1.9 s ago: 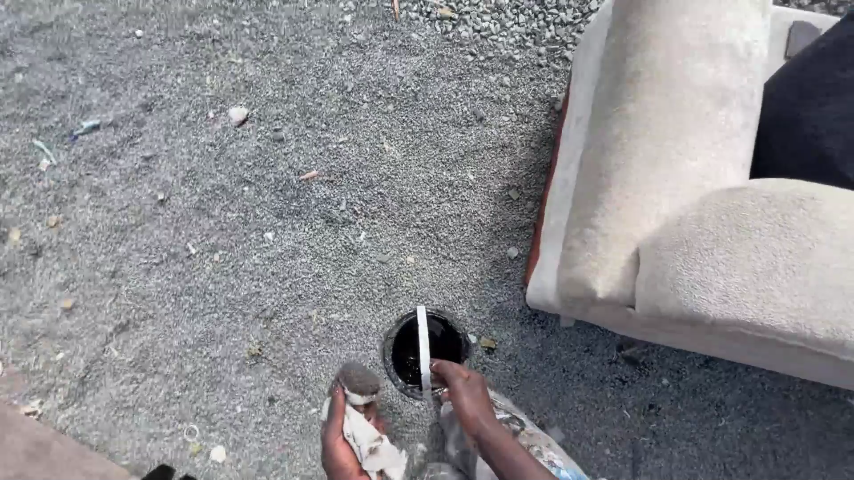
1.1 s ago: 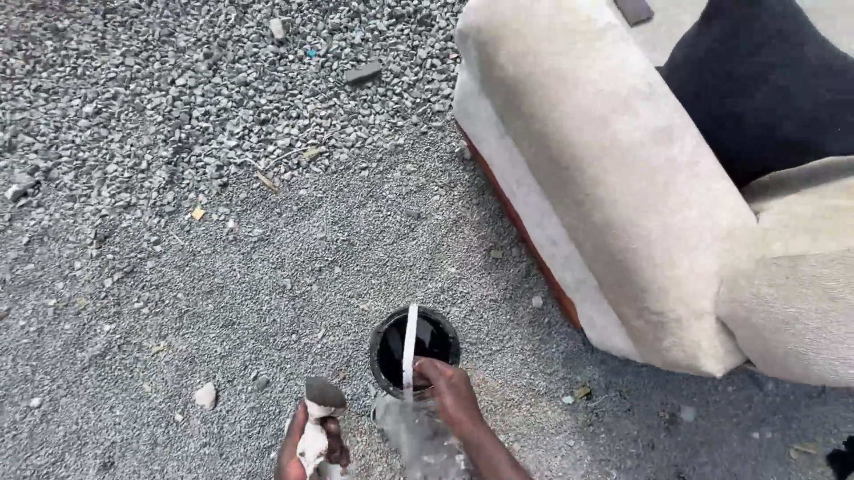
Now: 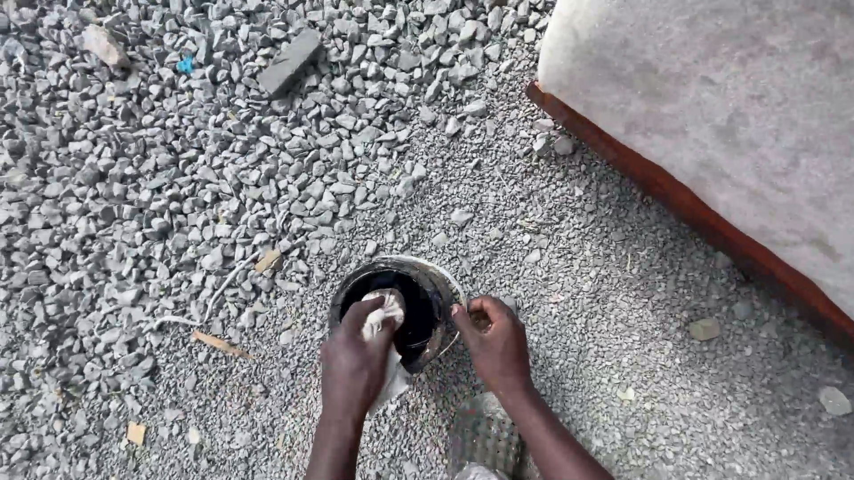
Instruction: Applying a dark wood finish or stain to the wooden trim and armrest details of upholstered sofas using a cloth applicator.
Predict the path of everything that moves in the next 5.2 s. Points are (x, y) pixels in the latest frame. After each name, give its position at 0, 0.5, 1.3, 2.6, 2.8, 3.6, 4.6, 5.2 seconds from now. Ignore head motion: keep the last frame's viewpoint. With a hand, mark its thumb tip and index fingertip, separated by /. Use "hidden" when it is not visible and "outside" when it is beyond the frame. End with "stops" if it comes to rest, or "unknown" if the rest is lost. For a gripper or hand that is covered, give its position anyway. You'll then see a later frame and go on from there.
black tin of wood stain with white handle: (395, 315) (397, 283) stops
white cloth applicator: (384, 333) (371, 343) (522, 119) (564, 119) (618, 167) (572, 144) (709, 249) (709, 253)
left hand: (391, 325)/(382, 303) (388, 318)/(389, 339) (533, 96)/(528, 84) (563, 120)/(559, 95) (628, 156)/(612, 144) (585, 138)/(576, 127) (727, 225)/(708, 230) (725, 238)/(713, 218)
right hand: (460, 311)/(465, 313) (543, 346)/(537, 330) (594, 293)/(582, 279) (697, 304)/(688, 288) (750, 315)/(744, 300) (736, 335)/(730, 320) (814, 421)/(797, 401) (853, 449)/(827, 418)

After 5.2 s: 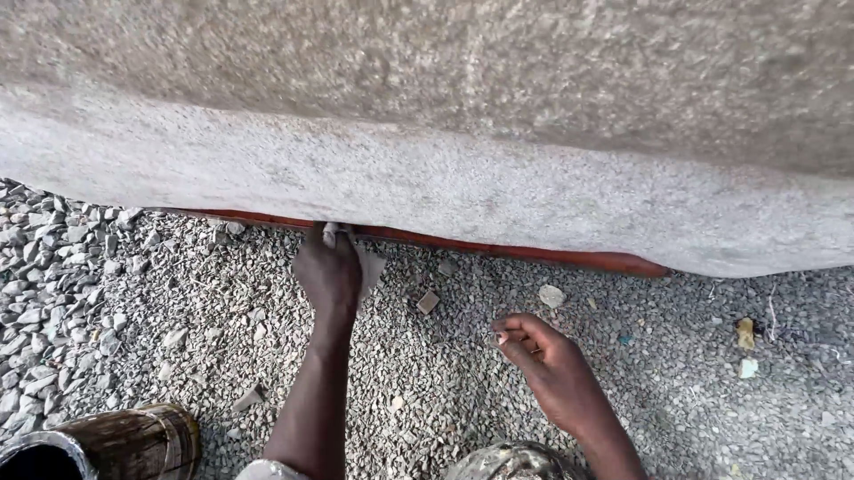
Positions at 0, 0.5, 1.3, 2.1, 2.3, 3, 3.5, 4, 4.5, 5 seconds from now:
white cloth applicator: (344, 247) (631, 284) (627, 273) (628, 277) (614, 367) outside outside (311, 430) (571, 335) (546, 282)
left hand: (340, 230)/(327, 219) (655, 305)/(645, 277) (638, 294)/(647, 273) (647, 288)/(623, 265) (714, 378)/(704, 378) outside (111, 470)/(111, 471) (188, 383)/(210, 373) (596, 345)/(581, 299) (555, 286)/(542, 258)
right hand: (504, 343)/(492, 326) (744, 401)/(749, 382) (712, 389)/(713, 362) (712, 401)/(712, 377) (720, 399)/(721, 379) outside/(178, 463) outside/(216, 460) (460, 403)/(453, 384) (621, 389)/(618, 371) (619, 391)/(610, 367)

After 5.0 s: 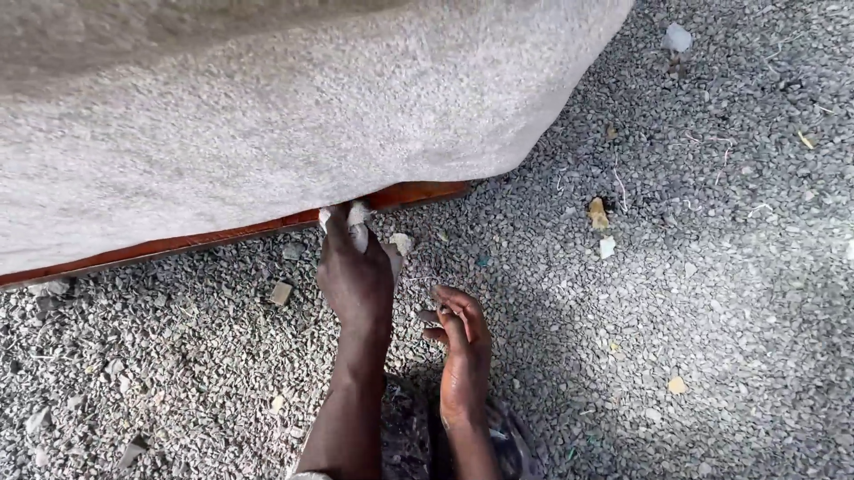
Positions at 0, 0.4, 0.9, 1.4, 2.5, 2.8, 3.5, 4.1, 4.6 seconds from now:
white cloth applicator: (355, 229) (436, 209) (415, 210) (418, 217) (426, 249) (492, 241) (110, 306) (168, 280) outside
left hand: (368, 230)/(340, 206) (455, 222)/(436, 190) (426, 228)/(403, 193) (407, 194)/(405, 193) (400, 227)/(388, 220) (469, 224)/(456, 216) (80, 298)/(64, 316) (167, 278)/(154, 272) outside
right hand: (446, 313)/(438, 292) (463, 316)/(453, 304) (454, 315)/(445, 294) (486, 326)/(477, 311) (517, 344)/(515, 323) (588, 345)/(583, 320) (282, 333)/(275, 317) (81, 358)/(81, 347) (152, 357)/(152, 353)

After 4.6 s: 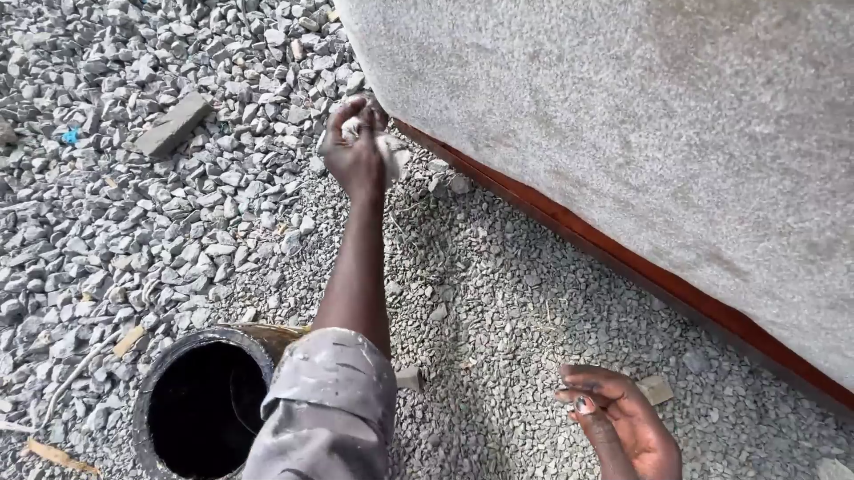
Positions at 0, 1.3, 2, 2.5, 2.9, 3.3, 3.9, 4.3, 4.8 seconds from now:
white cloth applicator: (374, 136) (398, 158) (476, 217) outside outside outside outside (567, 387) outside
left hand: (371, 110)/(361, 100) (398, 125)/(380, 114) (488, 178)/(478, 182) outside outside outside outside (597, 370)/(577, 339) (318, 472)/(289, 436)
right hand: (587, 401)/(570, 384) (628, 419)/(613, 398) outside/(752, 479) outside outside outside outside outside outside

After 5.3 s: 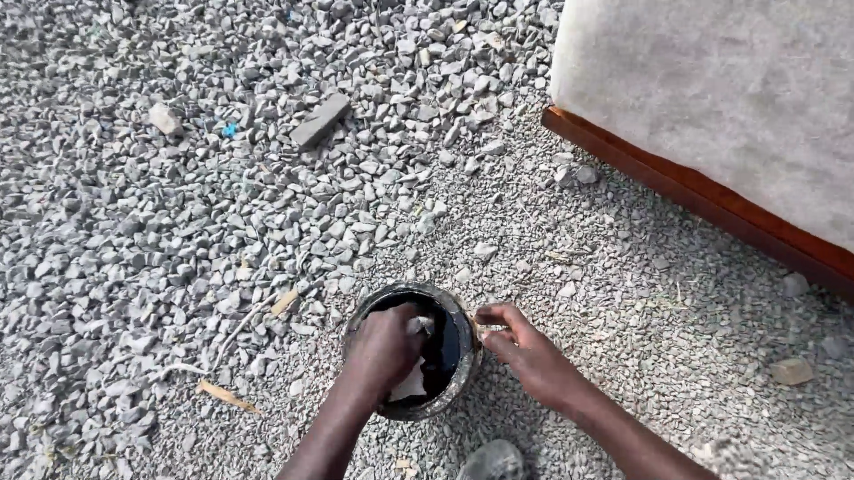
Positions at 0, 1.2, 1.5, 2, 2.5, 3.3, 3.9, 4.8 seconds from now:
white cloth applicator: (412, 353) (581, 176) (581, 143) (608, 157) (547, 153) (574, 177) (651, 211) (726, 244)
left hand: (418, 338)/(421, 309) (582, 161)/(563, 146) (586, 167)/(579, 124) (614, 184)/(612, 153) (545, 130)/(528, 125) (573, 152)/(552, 152) (652, 187)/(638, 176) (733, 241)/(735, 225)
right hand: (491, 330)/(483, 314) (706, 254)/(683, 235) (697, 259)/(666, 246) (701, 269)/(673, 251) (760, 294)/(733, 275) (789, 318)/(762, 300) outside outside

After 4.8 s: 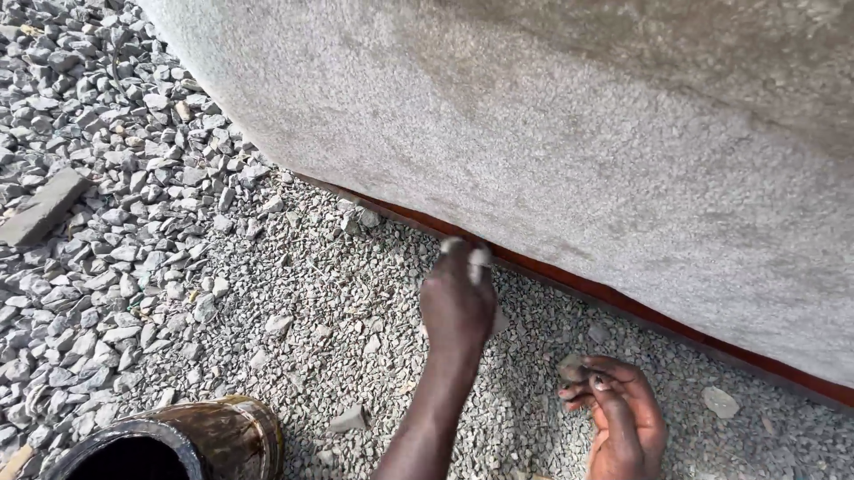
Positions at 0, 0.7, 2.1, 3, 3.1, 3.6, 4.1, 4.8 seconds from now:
white cloth applicator: (472, 267) (509, 292) outside (461, 269) (525, 303) (315, 209) (339, 218) (625, 344)
left hand: (477, 263)/(474, 247) (492, 275)/(462, 293) outside (443, 249)/(431, 246) (519, 280)/(515, 279) (293, 197)/(274, 206) (315, 203)/(299, 201) (629, 385)/(655, 341)
right hand: (600, 385)/(587, 364) (640, 408)/(648, 384) outside/(251, 456) (613, 352)/(595, 322) (613, 353)/(593, 324) (652, 374)/(622, 350) (619, 386)/(593, 361) (739, 402)/(713, 408)

